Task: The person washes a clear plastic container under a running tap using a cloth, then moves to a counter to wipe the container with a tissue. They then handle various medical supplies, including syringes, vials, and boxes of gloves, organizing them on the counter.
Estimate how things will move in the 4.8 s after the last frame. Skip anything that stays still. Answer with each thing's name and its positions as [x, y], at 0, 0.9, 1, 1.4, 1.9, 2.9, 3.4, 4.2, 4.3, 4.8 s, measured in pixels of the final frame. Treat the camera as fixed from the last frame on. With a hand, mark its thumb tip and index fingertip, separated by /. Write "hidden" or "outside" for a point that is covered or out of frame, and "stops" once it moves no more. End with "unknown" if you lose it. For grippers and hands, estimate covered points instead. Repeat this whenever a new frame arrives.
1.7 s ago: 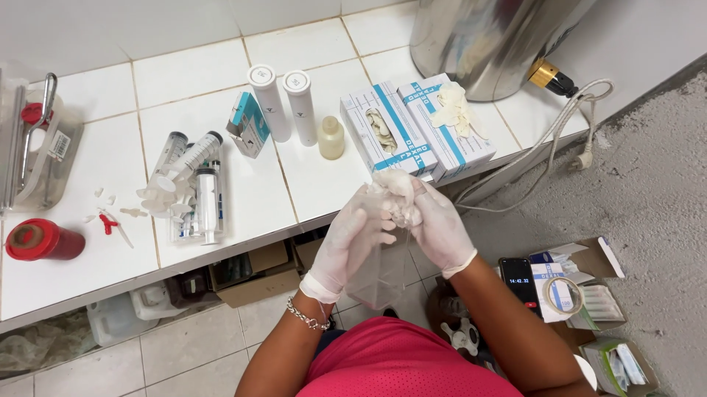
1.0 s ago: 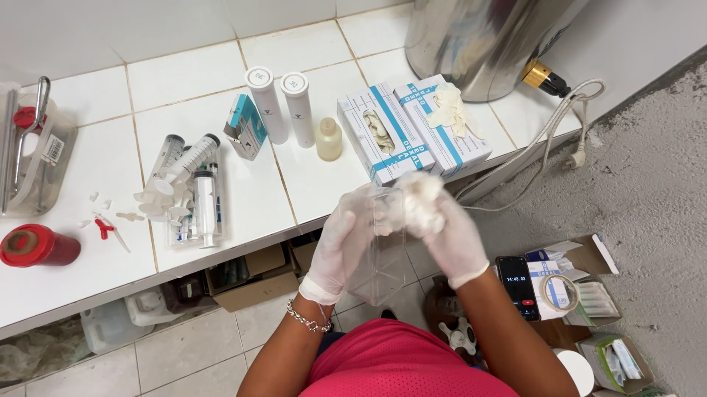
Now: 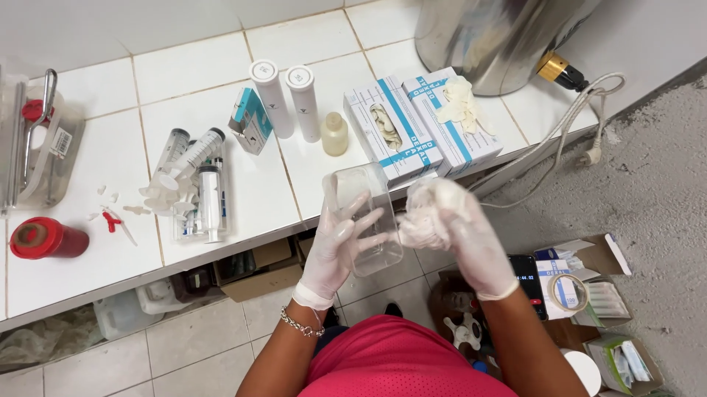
clear plastic container: [363, 218] [394, 217] [397, 219] [403, 226] [393, 233] [403, 241] [385, 233] [385, 213] [386, 216] [399, 224]
crumpled white wiping cloth: [425, 215] [384, 253] [383, 255] [386, 256] [406, 219] [421, 214] [399, 243] [401, 244] [401, 246] [405, 254]
left hand: [358, 222]/[329, 177] [388, 213]/[366, 170] [390, 212]/[373, 171] [395, 210]/[391, 184] [397, 211]/[392, 185] [396, 235]/[402, 203] [398, 249]/[358, 197] [363, 210]/[335, 171] [366, 211]/[345, 169] [379, 219]/[363, 166]
right hand: [435, 200]/[432, 182] [377, 245]/[377, 246] [374, 256]/[375, 259] [377, 249]/[372, 256] [404, 223]/[403, 224] [455, 214]/[435, 183] [415, 242]/[404, 223] [415, 249]/[395, 220] [481, 240]/[395, 219] [420, 252]/[389, 224]

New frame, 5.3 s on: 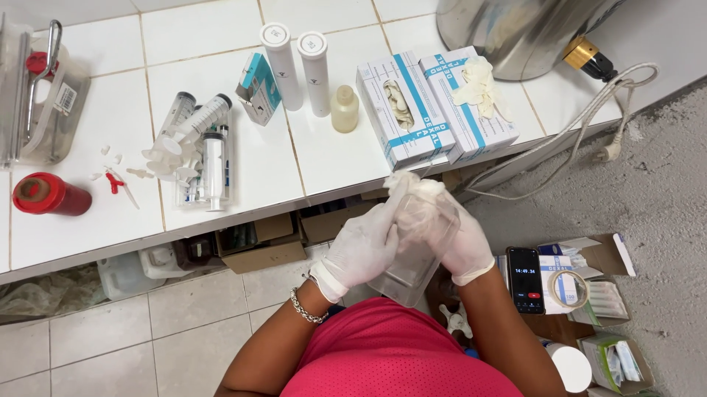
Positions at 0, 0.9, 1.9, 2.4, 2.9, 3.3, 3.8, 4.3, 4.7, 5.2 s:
clear plastic container: [411, 245] [375, 205] [441, 232] [439, 268] [441, 263] [424, 234] [438, 192] [441, 199] [395, 240] [394, 241]
crumpled white wiping cloth: [418, 207] [422, 251] [397, 214] [431, 204] [403, 218] [380, 185] [391, 214] [398, 230] [393, 212] [386, 208]
left hand: [395, 230]/[407, 194] [355, 187]/[349, 154] [392, 204]/[392, 173] [429, 186]/[445, 211] [399, 206]/[413, 218] [369, 171]/[389, 167] [384, 211]/[399, 220] [397, 210]/[407, 212] [398, 176]/[416, 179] [388, 185]/[399, 188]
right hand: [433, 193]/[421, 176] [432, 267]/[415, 267] [452, 226]/[460, 183] [445, 249]/[445, 187] [453, 240]/[423, 191] [442, 217]/[431, 162] [465, 196]/[488, 132] [460, 205]/[497, 139] [416, 235]/[417, 174] [408, 215]/[410, 176]

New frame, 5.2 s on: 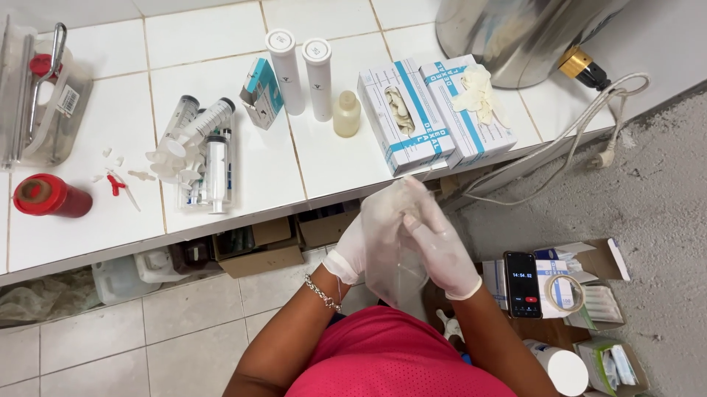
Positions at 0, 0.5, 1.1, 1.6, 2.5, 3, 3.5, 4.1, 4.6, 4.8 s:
clear plastic container: [395, 245] [399, 214] [360, 214] [311, 201] [273, 153] stops
crumpled white wiping cloth: [389, 212] [400, 203] [399, 207] [347, 230] [319, 178] [333, 162] [320, 159] [325, 155] [326, 154] [320, 156]
red Y-shaped connector with white plastic pieces: [117, 185] [117, 185] [117, 185] [117, 185] hidden hidden hidden hidden [277, 171] [279, 175]
left hand: [391, 189]/[401, 191] [404, 226]/[363, 178] [345, 209]/[322, 184] [286, 199]/[269, 191] [140, 170]/[117, 174] [128, 185]/[129, 180] [131, 194]/[129, 186] [284, 163]/[282, 154] [271, 150]/[256, 152] [124, 145]/[102, 133]
right hand: [411, 218]/[413, 180] [409, 198]/[413, 175] [403, 189]/[392, 199] [329, 255]/[346, 198] [309, 187]/[308, 166] [328, 160]/[323, 145] [317, 160]/[310, 145] [322, 157]/[313, 145] stops

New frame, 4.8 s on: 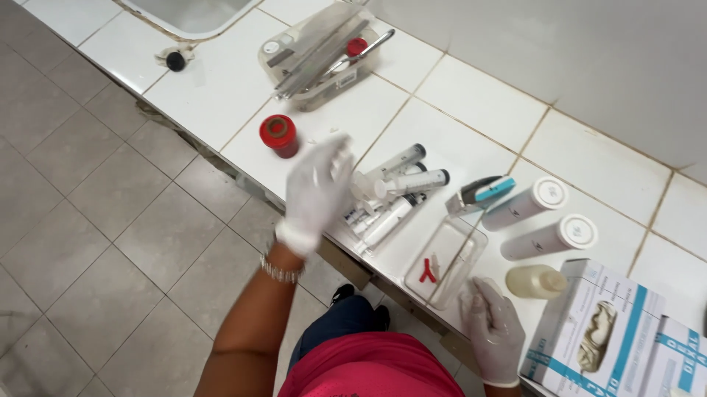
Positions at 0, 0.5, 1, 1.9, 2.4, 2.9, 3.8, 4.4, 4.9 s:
crumpled white wiping cloth: [477, 300] [475, 292] [478, 292] [574, 315] [637, 383] outside [558, 277] [472, 249] [474, 267]
small white plastic caps: [326, 135] [338, 135] [355, 136] hidden hidden hidden hidden hidden hidden
small yellowish plastic bottle: [534, 281] [534, 281] [534, 281] [534, 281] [629, 312] outside [505, 259] [450, 254] [449, 274]
left hand: [355, 165]/[350, 140] [332, 146]/[335, 145] [364, 146]/[373, 138] [446, 260]/[454, 256] [448, 254]/[448, 260] [422, 253]/[428, 258] [405, 290]/[431, 262] [407, 267]/[409, 269] [411, 275]/[417, 269]
right hand: [478, 300]/[481, 282] [470, 293]/[472, 277] [469, 288]/[471, 274] [552, 294]/[580, 294] [703, 329]/[696, 318] outside [511, 263]/[539, 240] [442, 265]/[457, 249] [441, 288]/[457, 262]

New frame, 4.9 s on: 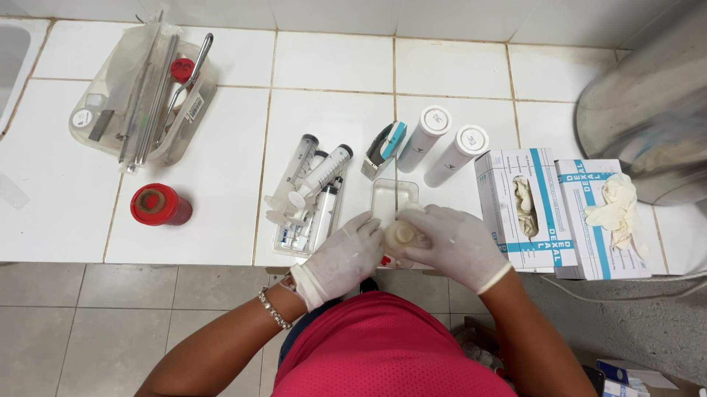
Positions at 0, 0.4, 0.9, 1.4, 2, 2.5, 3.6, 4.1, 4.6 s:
crumpled white wiping cloth: [418, 215] [495, 119] [573, 175] [519, 184] [463, 189] [476, 208] [443, 216] stops
white capped tube: [456, 156] [454, 157] [498, 191] [470, 236] [419, 215] [390, 198] [403, 255] [382, 277] [389, 263]
left hand: [372, 252]/[374, 244] [412, 248]/[404, 222] [510, 225]/[479, 148] [461, 262]/[482, 205] [408, 220]/[411, 205] [392, 212]/[389, 180] [401, 270]/[398, 244] [402, 272]/[391, 259] [402, 265]/[396, 242]
right hand: [402, 248]/[401, 218] [447, 153]/[480, 108] [522, 191]/[539, 160] [565, 230]/[557, 223] [476, 193]/[455, 170] [490, 192]/[476, 172] [453, 239]/[428, 244] [471, 243]/[430, 249] [441, 300]/[426, 234]

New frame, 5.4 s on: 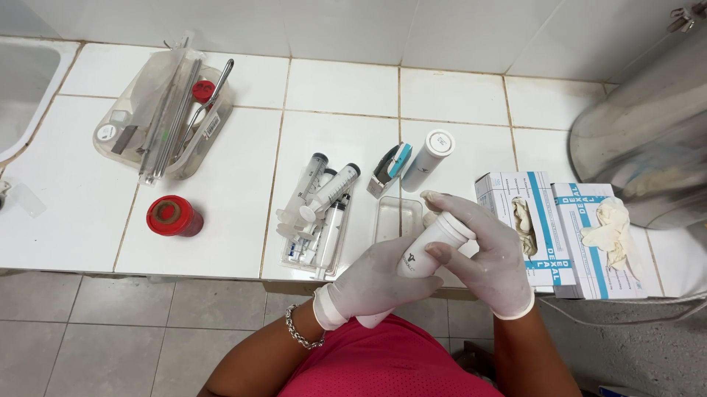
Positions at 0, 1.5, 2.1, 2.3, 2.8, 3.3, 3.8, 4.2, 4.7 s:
crumpled white wiping cloth: [453, 225] [453, 225] [453, 225] [453, 225] [453, 225] [482, 224] [370, 290] [376, 291] [439, 329]
white capped tube: [420, 262] [399, 205] [397, 200] stops
white capped tube: [429, 160] [429, 160] [429, 160] [435, 156] [476, 267] [380, 262] [360, 296] [339, 286] [386, 351]
left hand: [441, 281]/[429, 269] [392, 247]/[390, 217] [388, 251]/[388, 222] [393, 256]/[392, 225] [479, 280]/[479, 226] [388, 273]/[379, 253] [354, 299]/[342, 288] [336, 290]/[321, 287] [400, 384]/[404, 373]
right hand: [424, 246]/[435, 196] [389, 206]/[386, 171] [437, 158]/[471, 112] [435, 156]/[457, 121] [493, 280]/[550, 209] [473, 224]/[463, 227] [374, 274]/[359, 265] [375, 297]/[382, 252] [437, 353]/[419, 328]

